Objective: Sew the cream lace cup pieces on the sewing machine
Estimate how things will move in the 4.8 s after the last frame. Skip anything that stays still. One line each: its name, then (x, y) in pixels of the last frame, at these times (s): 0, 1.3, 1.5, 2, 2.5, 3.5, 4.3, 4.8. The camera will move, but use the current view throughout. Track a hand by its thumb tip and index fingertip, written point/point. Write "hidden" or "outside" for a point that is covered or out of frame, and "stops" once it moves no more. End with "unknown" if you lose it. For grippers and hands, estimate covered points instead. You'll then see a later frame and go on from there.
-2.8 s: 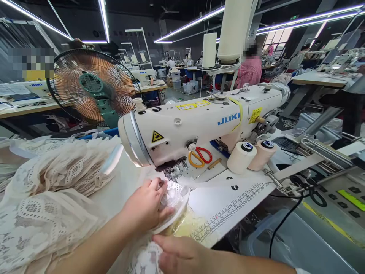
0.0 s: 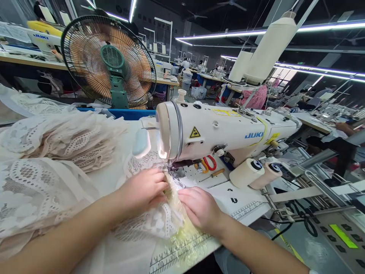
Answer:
cream lace bra piece: (145, 199) (156, 205) (157, 205) (158, 198) (155, 195) (153, 180) (157, 172) (157, 169)
right hand: (186, 203)/(175, 199) (178, 202)/(173, 194) (180, 201)/(175, 194) (179, 198)/(175, 192) (183, 210)/(177, 201) (175, 200)/(175, 184) (194, 217)/(190, 218) (184, 207)/(181, 203)

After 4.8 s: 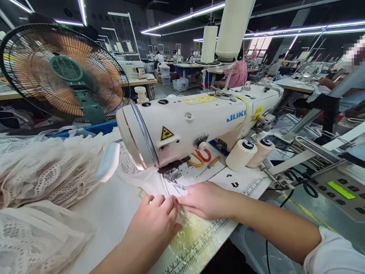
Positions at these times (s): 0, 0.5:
left hand: (173, 222)/(175, 208) (159, 206)/(169, 197)
right hand: (186, 210)/(183, 206) (178, 207)/(171, 191)

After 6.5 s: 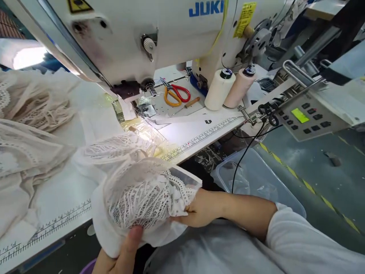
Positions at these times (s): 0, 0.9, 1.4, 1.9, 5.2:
cream lace bra piece: (137, 190) (140, 185) (143, 181) (152, 186) (148, 159)
right hand: (170, 219)/(169, 233) (165, 156)/(164, 154) (155, 165)/(168, 165) (158, 156)/(165, 162) unknown

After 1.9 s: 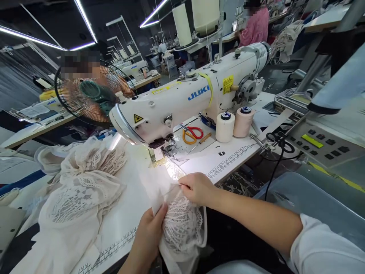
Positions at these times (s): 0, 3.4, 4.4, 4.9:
cream lace bra piece: (178, 217) (174, 191) (167, 186) (161, 186)
left hand: (172, 201)/(173, 206) (161, 168)/(163, 172) (169, 170)/(169, 168) (164, 166)/(164, 163)

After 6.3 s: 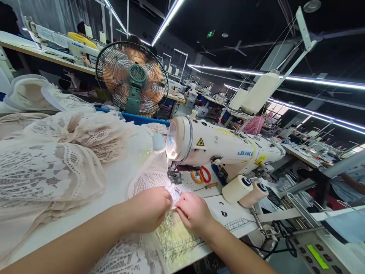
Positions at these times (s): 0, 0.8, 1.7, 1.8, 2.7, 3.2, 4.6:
cream lace bra piece: (144, 221) (146, 217) (143, 201) (145, 203) (148, 203) (146, 205) (147, 208)
left hand: (163, 209)/(161, 219) (157, 194)/(170, 193) (153, 177)/(163, 178) unknown
right hand: (179, 209)/(177, 211) (176, 204)/(170, 193) (179, 202)/(171, 194) (180, 200)/(173, 198) (168, 211)/(169, 224) (167, 211)/(162, 223) (166, 212)/(161, 222)

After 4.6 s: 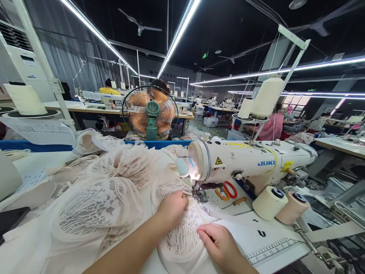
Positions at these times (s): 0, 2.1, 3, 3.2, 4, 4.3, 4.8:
cream lace bra piece: (181, 227) (180, 225) (198, 226) (194, 228) (188, 224) stops
left hand: (178, 208)/(183, 208) (176, 213)/(181, 211) (193, 217)/(196, 217) (193, 217)/(195, 217) (199, 221)/(196, 206) (199, 220)/(198, 206) (198, 224)/(197, 204)
right hand: (200, 230)/(196, 241) (197, 233)/(195, 238) (208, 230)/(209, 228) (207, 231)/(209, 227) (205, 226)/(204, 226) stops

